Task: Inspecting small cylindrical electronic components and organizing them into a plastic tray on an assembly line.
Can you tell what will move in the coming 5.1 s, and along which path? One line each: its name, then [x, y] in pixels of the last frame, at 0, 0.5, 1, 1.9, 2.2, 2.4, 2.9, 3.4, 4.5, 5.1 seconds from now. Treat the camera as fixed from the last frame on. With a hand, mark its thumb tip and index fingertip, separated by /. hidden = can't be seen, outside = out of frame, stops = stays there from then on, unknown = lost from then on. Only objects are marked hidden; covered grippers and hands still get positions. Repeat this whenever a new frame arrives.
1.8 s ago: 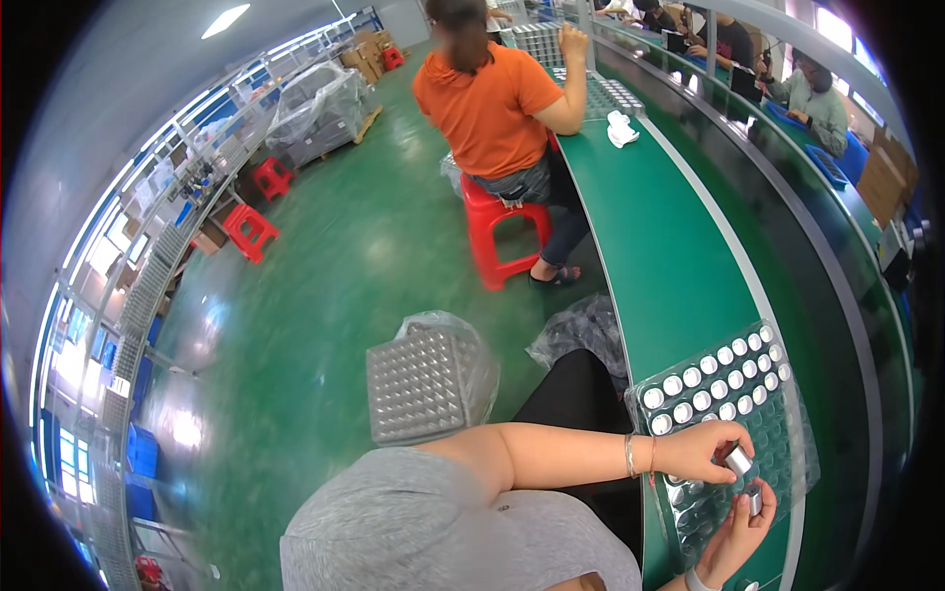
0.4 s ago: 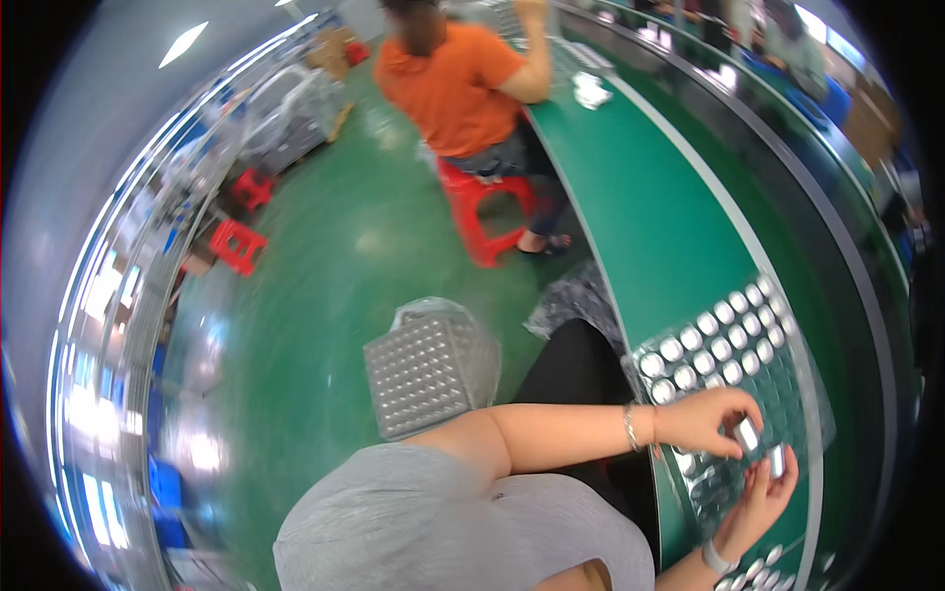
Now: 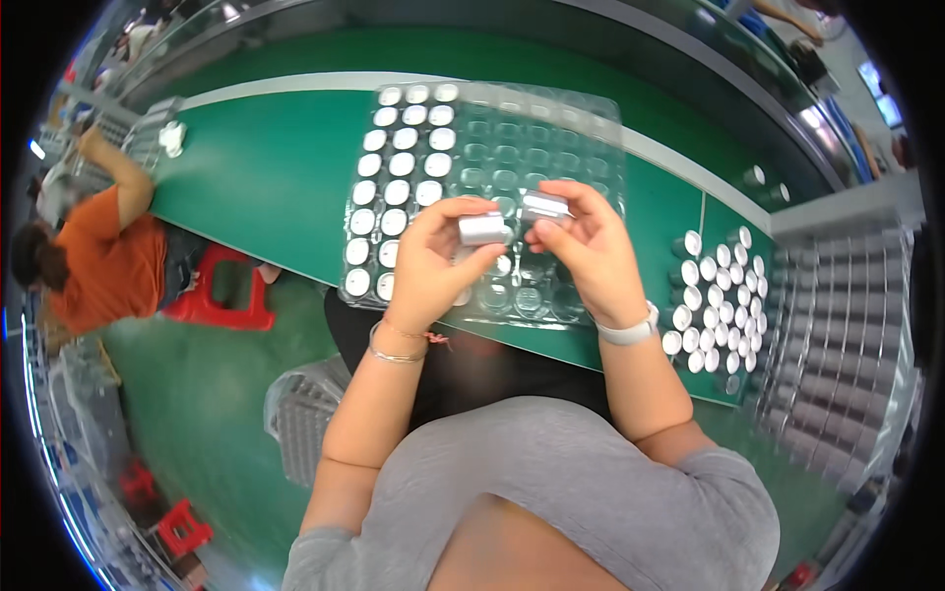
silver cylinder with white end: [481, 229] [486, 232] [484, 230] [485, 233] [485, 232] [487, 233] [480, 225] [484, 234] [504, 220] [511, 217]
silver cylinder with white end: [545, 207] [527, 225] [529, 230] [527, 233] [527, 232] [530, 233] [526, 224] [518, 231] [545, 211] [546, 210]
left hand: [498, 252]/[485, 205] [502, 254]/[488, 208] [500, 253]/[488, 206] [503, 256]/[493, 213] [504, 255]/[492, 212] [507, 256]/[491, 211] [499, 248]/[489, 192] [503, 257]/[493, 213] [520, 247]/[511, 205] [520, 246]/[507, 206]
right hand: [538, 224]/[538, 187] [528, 240]/[522, 204] [526, 251]/[527, 194] [525, 255]/[519, 199] [525, 254]/[517, 200] [528, 254]/[518, 201] [528, 245]/[527, 197] [526, 255]/[519, 207] [549, 231]/[542, 190] [549, 228]/[544, 184]

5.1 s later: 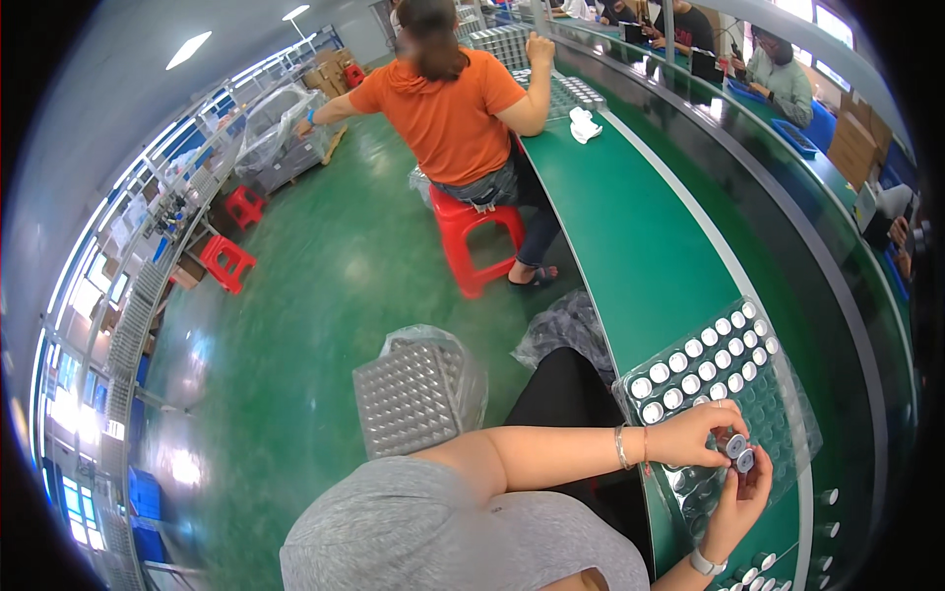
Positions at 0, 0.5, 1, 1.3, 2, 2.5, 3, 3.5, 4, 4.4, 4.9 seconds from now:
silver cylinder with white end: [735, 446] [735, 446] [739, 442] [740, 442] [737, 435] [723, 428] [729, 433] [731, 411] [723, 381] [727, 391] [732, 418]
silver cylinder with white end: [744, 461] [745, 462] [749, 456] [749, 459] [755, 453] [746, 460] [739, 462] [742, 458] [715, 432] stops
left hand: [721, 466]/[741, 439] [721, 465]/[741, 439] [725, 462]/[741, 434] [725, 465]/[742, 436] [724, 461]/[743, 431] [718, 446]/[732, 413] [718, 445]/[740, 417] [722, 416]/[734, 392] [713, 387]/[720, 364] [718, 400]/[726, 373] [721, 413]/[738, 371]
right hand: [735, 472]/[758, 447] [735, 473]/[758, 446] [740, 465]/[760, 446] [739, 465]/[761, 445] [747, 465]/[769, 445] [736, 467]/[759, 447] [725, 471]/[756, 448] [728, 468]/[754, 446] [708, 441]/[726, 415] [694, 441]/[717, 417] [741, 423]/[744, 411]

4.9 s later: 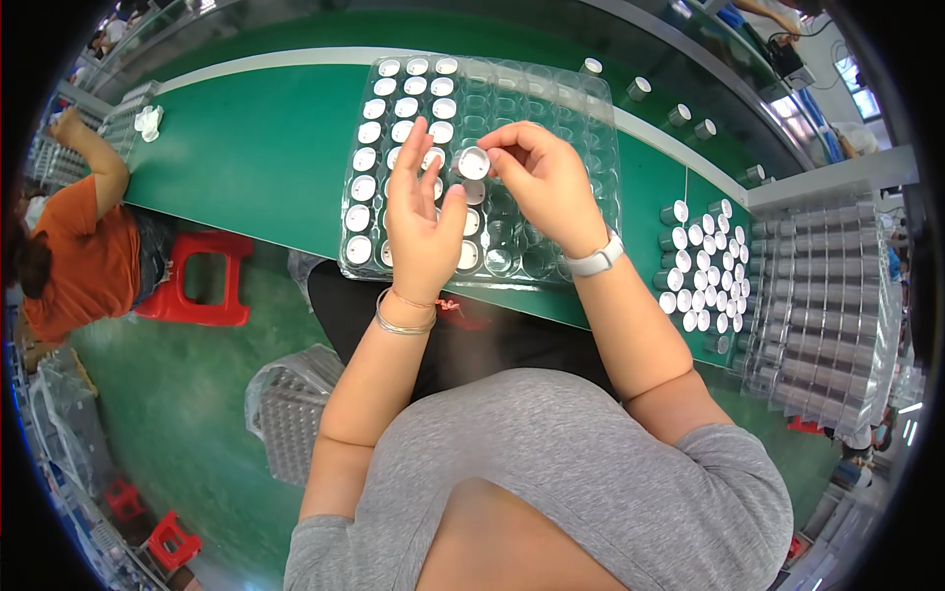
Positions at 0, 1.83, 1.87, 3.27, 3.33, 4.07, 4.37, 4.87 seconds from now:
silver cylinder with white end: [591, 68] [591, 68] [591, 68] [554, 146] [545, 152] [577, 154] [559, 165] [557, 165]
silver cylinder with white end: [638, 89] hidden hidden [558, 179] [544, 185] [523, 182] [509, 176] [507, 173]
left hand: [453, 175]/[421, 127] [473, 166]/[475, 137] [473, 168]/[475, 142] [536, 192]/[507, 116] [543, 204]/[514, 126] [522, 203]/[512, 155] [509, 202]/[506, 157] [510, 193]/[501, 145]
right hand: [489, 157]/[479, 144] [591, 75]/[578, 46] [588, 73]/[575, 43] [573, 135]/[546, 143] [559, 146]/[534, 149] [579, 151]/[568, 132] [564, 161]/[547, 146] [552, 177]/[549, 144]

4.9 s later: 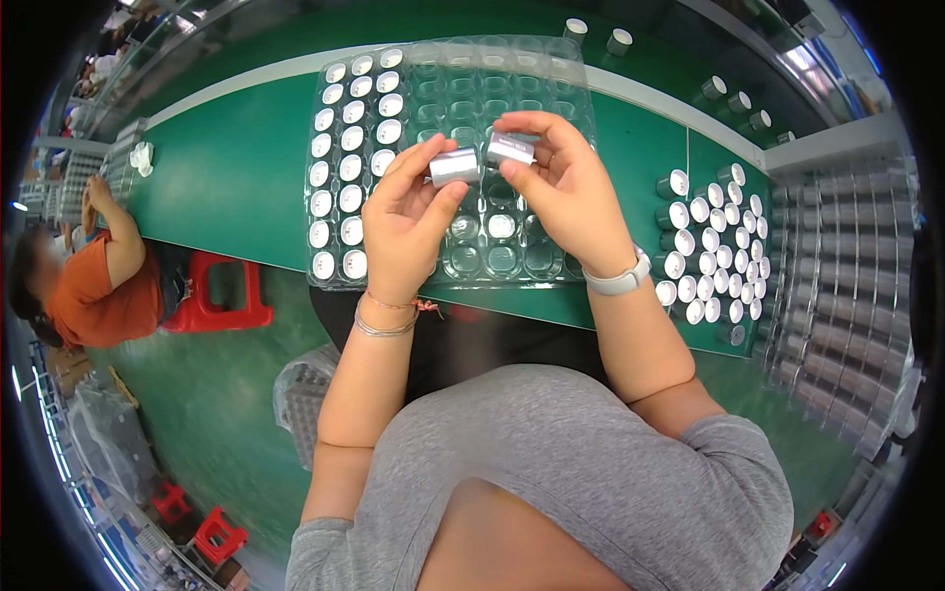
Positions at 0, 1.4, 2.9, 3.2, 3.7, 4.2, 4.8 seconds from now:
silver cylinder with white end: [511, 149] [499, 166] [490, 155] [511, 147] [505, 157] [491, 159] [487, 170]
silver cylinder with white end: [455, 167] [453, 167] [443, 159] [445, 161] [417, 186] [446, 167] [449, 174]
left hand: [462, 189]/[444, 138] [460, 190]/[439, 143] [452, 178]/[430, 130] [450, 179]/[428, 131] [449, 182]/[437, 160] [465, 192]/[425, 124] [475, 197]/[435, 146]
right hand: [507, 164]/[502, 125] [500, 186]/[482, 140] [490, 174]/[482, 135] [503, 162]/[503, 114] [509, 150]/[499, 118] [493, 185]/[483, 128] [490, 196]/[472, 135]

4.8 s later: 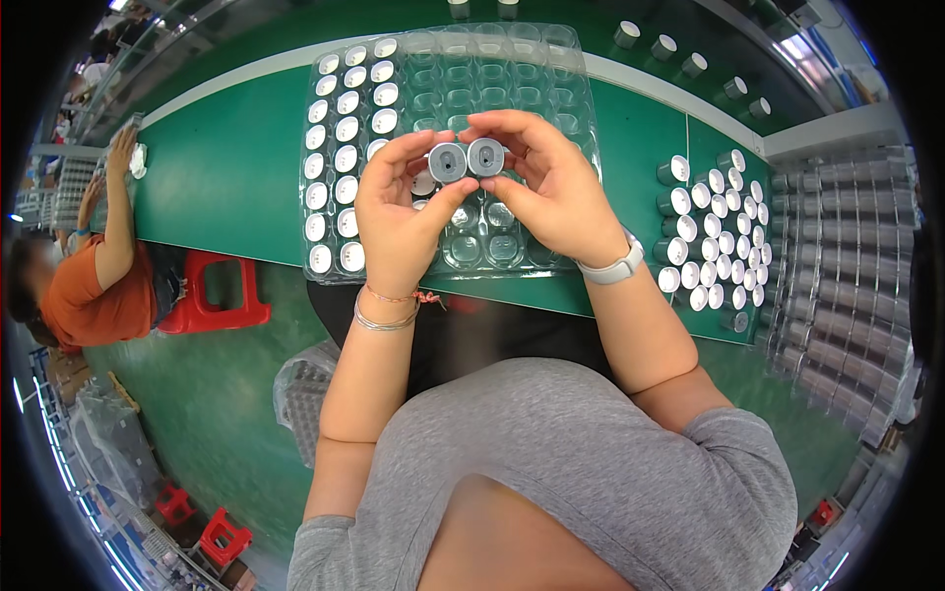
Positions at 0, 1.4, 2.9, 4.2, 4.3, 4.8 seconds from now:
silver cylinder with white end: [486, 157] [463, 127] hidden hidden hidden hidden
silver cylinder with white end: [447, 161] [352, 150] [357, 159] hidden hidden hidden
left hand: [474, 184]/[432, 133] [354, 163]/[338, 140] [359, 173]/[338, 146] [479, 116]/[422, 62] [484, 118]/[430, 62] [493, 136]/[451, 73]
right hand: [489, 182]/[470, 121] [454, 139]/[462, 106] [414, 172]/[410, 107] outside [784, 22]/outside [682, 200]/[681, 169]

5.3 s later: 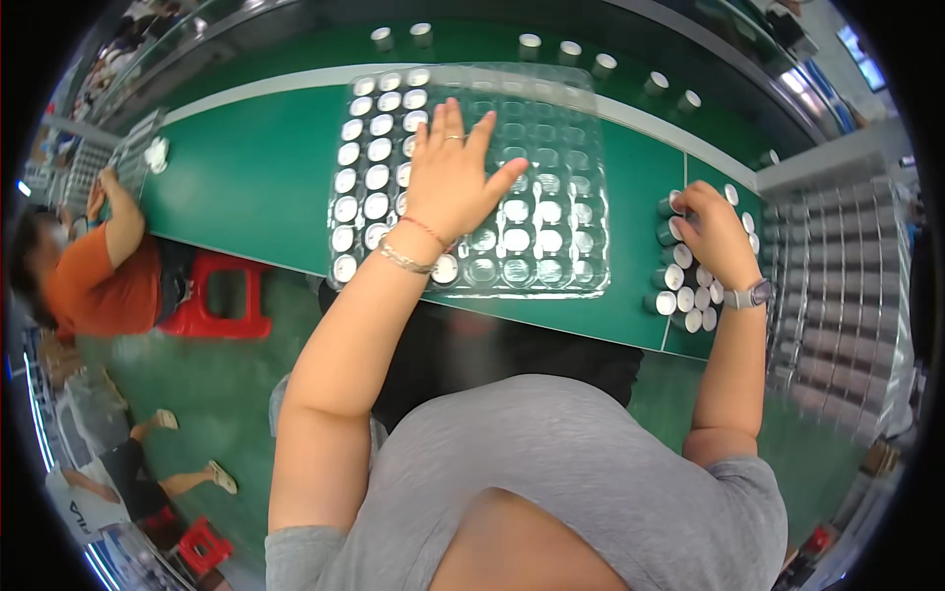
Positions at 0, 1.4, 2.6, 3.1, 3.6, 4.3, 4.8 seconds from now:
silver cylinder with white end: [675, 202] [466, 144] [484, 172] [480, 175] [478, 178] [487, 186] [479, 183]
silver cylinder with white end: [672, 230] [487, 181] [526, 162] [520, 166] [518, 168] stops
left hand: [520, 166]/[484, 112] [464, 152]/[465, 136] [503, 193]/[491, 152] [502, 197]/[490, 152] [502, 195]/[486, 154] [511, 199]/[472, 150] [506, 199]/[461, 144]
right hand: [681, 223]/[682, 209] [495, 188]/[499, 163] [525, 177]/[525, 136] [517, 183]/[512, 139] [513, 184]/[509, 140] [497, 196]/[504, 157] [540, 152]/[511, 149]

